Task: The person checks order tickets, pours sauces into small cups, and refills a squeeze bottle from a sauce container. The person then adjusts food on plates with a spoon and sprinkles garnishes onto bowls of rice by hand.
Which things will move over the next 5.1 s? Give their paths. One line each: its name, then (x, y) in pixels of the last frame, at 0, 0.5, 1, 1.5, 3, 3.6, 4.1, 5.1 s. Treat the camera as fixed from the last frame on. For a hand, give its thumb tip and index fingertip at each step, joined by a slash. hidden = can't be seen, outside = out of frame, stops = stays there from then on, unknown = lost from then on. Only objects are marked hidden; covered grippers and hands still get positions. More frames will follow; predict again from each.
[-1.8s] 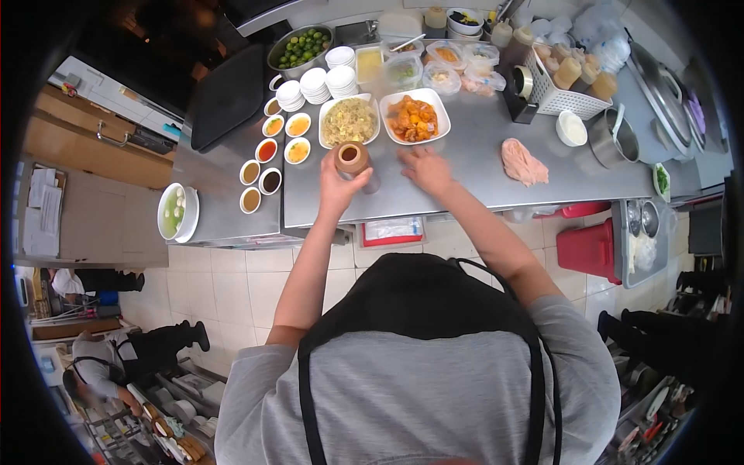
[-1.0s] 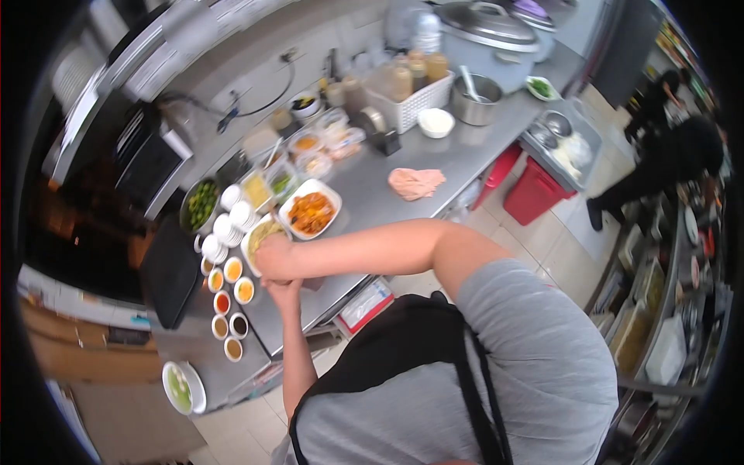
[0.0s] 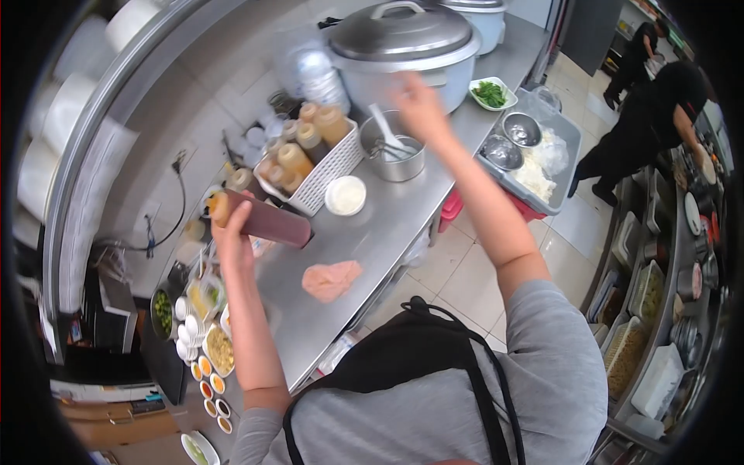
squeeze bottle of dark red sauce: (263, 220) (285, 133) (307, 147) stops
white dish of leafy greens: (492, 94) (490, 94) (504, 112) (402, 216) (253, 375) (267, 372) (251, 347) (240, 351)
left hand: (247, 203)/(235, 191) (280, 115)/(266, 111) (316, 148)/(293, 135) (283, 252)/(270, 243) (250, 397)/(247, 385) (257, 396)/(256, 385) (242, 374)/(239, 364) (228, 375)/(228, 364)
right hand: (392, 90)/(395, 80) (496, 103)/(493, 111) (512, 124)/(512, 122) (434, 219)/(424, 205) (251, 349)/(249, 350) (259, 251)/(253, 240) (379, 147)/(384, 145) (244, 358)/(232, 352)

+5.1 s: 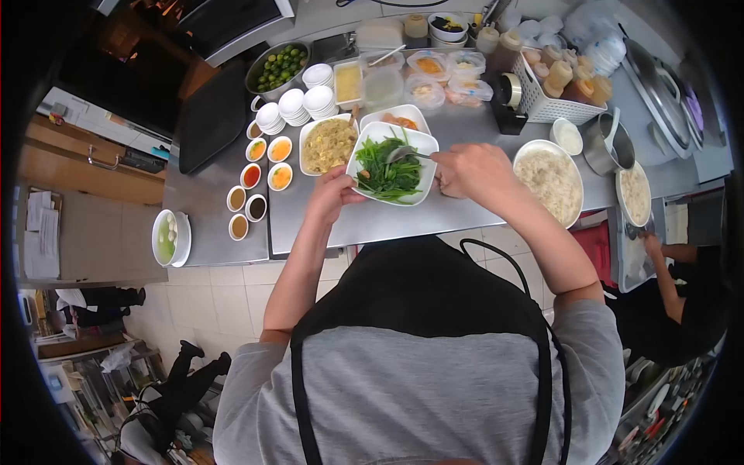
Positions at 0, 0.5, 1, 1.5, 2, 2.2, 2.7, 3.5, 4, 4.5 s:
white dish of leafy greens: (392, 164) (387, 164) (387, 163) (388, 161) (385, 165) (381, 161) (379, 160) (368, 177) (362, 183) (382, 195)
metal spoon: (407, 153) (409, 138) (400, 137) (390, 147) (370, 158) (377, 159) (401, 182) (581, 159) (619, 157) (624, 156)
left hand: (353, 177)/(360, 165) (352, 185)/(356, 171) (357, 186)/(357, 173) (365, 186)/(362, 171) (349, 182)/(355, 168) (341, 177)/(350, 164) (337, 171)/(346, 158) (328, 196)/(336, 182) (327, 206)/(333, 194) (348, 223)/(351, 209)
right hand: (455, 177)/(441, 159) (449, 172)/(438, 153) (446, 177)/(437, 160) (428, 168)/(421, 159) (435, 165)/(412, 152) (446, 160)/(422, 150) (453, 150)/(436, 153) (606, 133)/(602, 120) (629, 154)/(630, 153) (452, 193)/(447, 180)

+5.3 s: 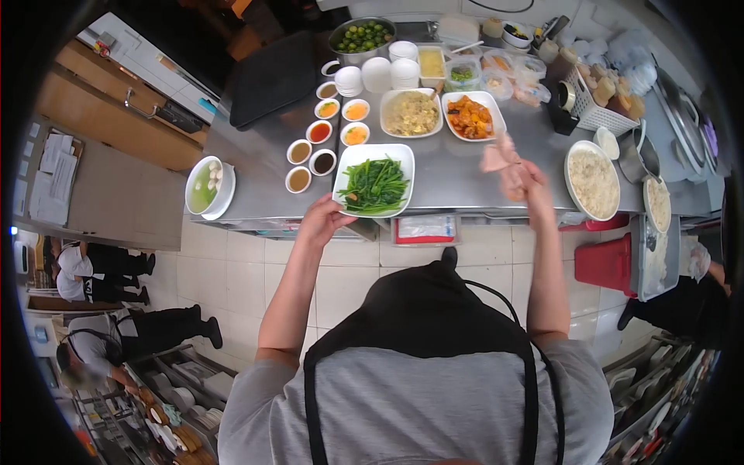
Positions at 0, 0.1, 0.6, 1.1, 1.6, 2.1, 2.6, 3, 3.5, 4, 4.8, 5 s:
white dish of leafy greens: (374, 181) (351, 170) (270, 104) (247, 99) stops
white dish of yellowish stir-fry: (410, 113) (410, 113) (409, 111) (349, 117) (283, 80) stops
white dish of orange glazed food: (472, 116) (472, 116) (472, 116) (472, 116) (472, 116) (472, 116) (436, 126) (287, 84) (263, 57) (269, 61) stops
pink cloth: (503, 163) (518, 167) (521, 179) (521, 179) (521, 179) (521, 179) (521, 179) (521, 179) (521, 179) (518, 170) (464, 131) (479, 118)
left hand: (341, 198)/(348, 190) (320, 188)/(327, 180) (256, 123)/(261, 122) (239, 109)/(239, 109) (196, 108)/(198, 104) (274, 98)/(280, 95) (387, 121)/(394, 118) (263, 95)/(276, 89) (254, 60)/(258, 60) (254, 53)/(254, 54) (445, 130)/(451, 114) (422, 115)/(428, 98)
right hand: (515, 170)/(510, 165) (507, 161)/(506, 157) (427, 124)/(428, 121) (372, 122)/(375, 118) (292, 81)/(295, 80) (427, 109)/(434, 110) (441, 146)/(454, 143) (318, 102)/(332, 92) (373, 141)/(384, 132) (502, 162)/(507, 158) (482, 126)/(478, 118) (470, 111)/(473, 102)

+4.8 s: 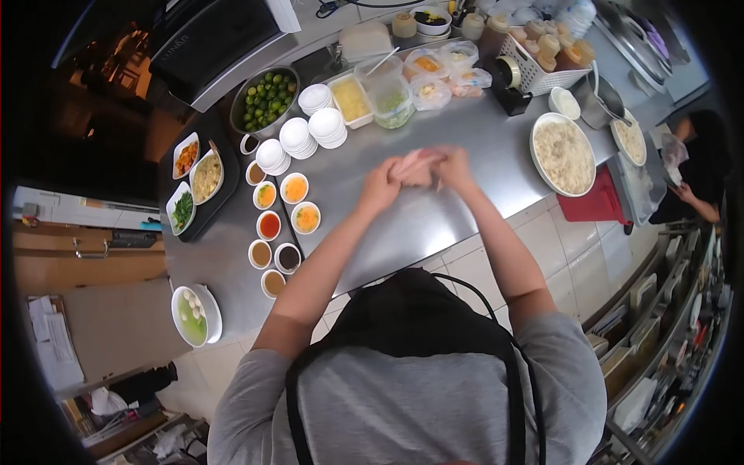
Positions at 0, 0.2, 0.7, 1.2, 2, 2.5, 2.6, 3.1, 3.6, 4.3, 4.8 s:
pink cloth: (416, 167) (425, 138) (410, 204) stops
left hand: (397, 183)/(396, 160) (366, 181)/(365, 155) (285, 285)/(292, 273) (319, 352)/(325, 348) (327, 341)/(324, 331) (305, 370)/(308, 369) (312, 386)/(314, 385) (311, 395)/(312, 393) (292, 356)/(294, 354) (311, 332)/(310, 333) (314, 337)/(314, 338)
right hand: (434, 158)/(427, 151) (414, 139)/(413, 127) (395, 142)/(386, 137) (388, 99)/(389, 98) (389, 86)/(385, 83) (181, 268)/(181, 265) (178, 295)/(177, 292) (183, 316)/(181, 313) (300, 97)/(299, 93) (373, 70)/(375, 69) (372, 72)/(374, 71)

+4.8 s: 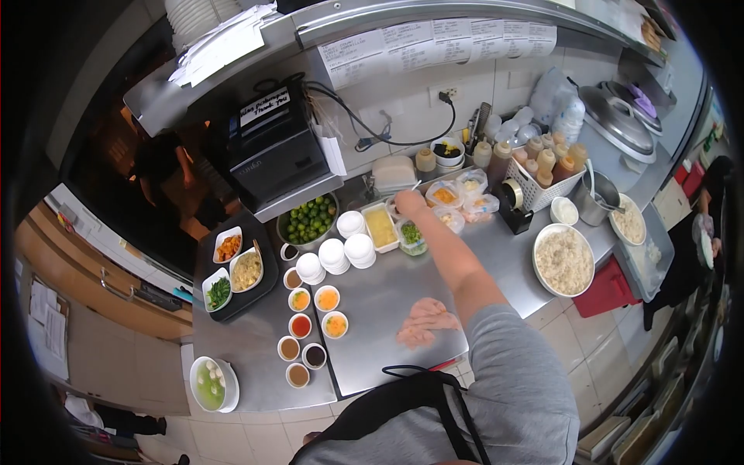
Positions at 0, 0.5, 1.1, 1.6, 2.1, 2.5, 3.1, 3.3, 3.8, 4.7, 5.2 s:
wooden-handled serving spoon: hidden hidden hidden hidden hidden hidden hidden (473, 343) (275, 399) (225, 357) (212, 361)
left hand: (326, 428)/(326, 429) (328, 435)/(328, 435) (315, 447)/(315, 445) outside (248, 404)/(220, 397) (250, 402)/(218, 388) (251, 405)/(218, 388) (250, 404)/(221, 390) (237, 405)/(213, 397) (219, 399)/(219, 396) (219, 398)/(219, 396)
right hand: (398, 204)/(400, 203) (399, 204)/(399, 201) (236, 304)/(234, 301) (206, 370)/(204, 368) (355, 406)/(354, 403) (454, 387)/(452, 383) (467, 335)/(460, 335) (479, 344)/(475, 344) (278, 389)/(284, 388) (204, 345)/(207, 341) (222, 357)/(223, 356)

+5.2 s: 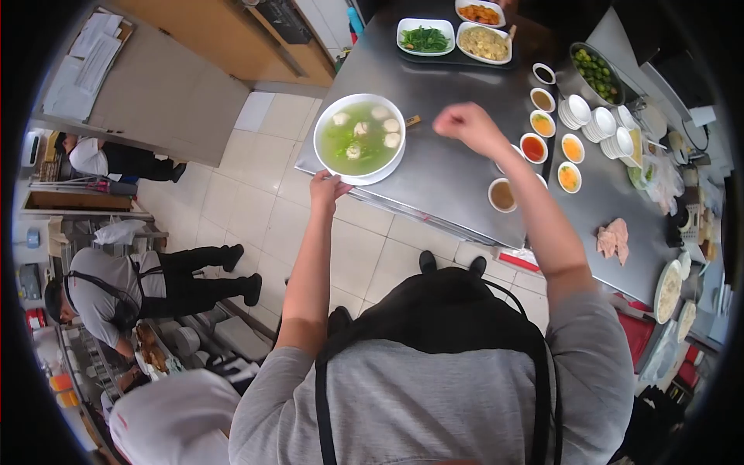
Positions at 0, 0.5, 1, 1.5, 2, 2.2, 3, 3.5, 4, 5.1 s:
pink cloth: (613, 239) (613, 239) (613, 239) (608, 228) (602, 251) (637, 258) (649, 234) stops
white bowl of fish ball soup on a saucer: (360, 138) (371, 117) (380, 93) (387, 96) stops
wooden-handled serving spoon: (413, 121) (425, 103) (431, 81) (414, 83) stops
round white plate of rice: (668, 291) (668, 291) (668, 291) (668, 291) (668, 291) (668, 291) (668, 291) (668, 291) (668, 291) (619, 235)
left hand: (338, 172)/(335, 168) (353, 152)/(350, 148) (365, 125)/(366, 120) (392, 154)/(386, 150) (568, 225)/(564, 222) (606, 240)/(601, 234) (627, 271)/(624, 263) (645, 279)/(644, 272) (664, 291)/(661, 282) (603, 257)/(596, 235)
right hand: (443, 126)/(443, 126) (559, 335)/(560, 336) (561, 367)/(569, 365) (630, 242)/(628, 236) (629, 268)/(628, 261) (659, 280)/(658, 271) unknown

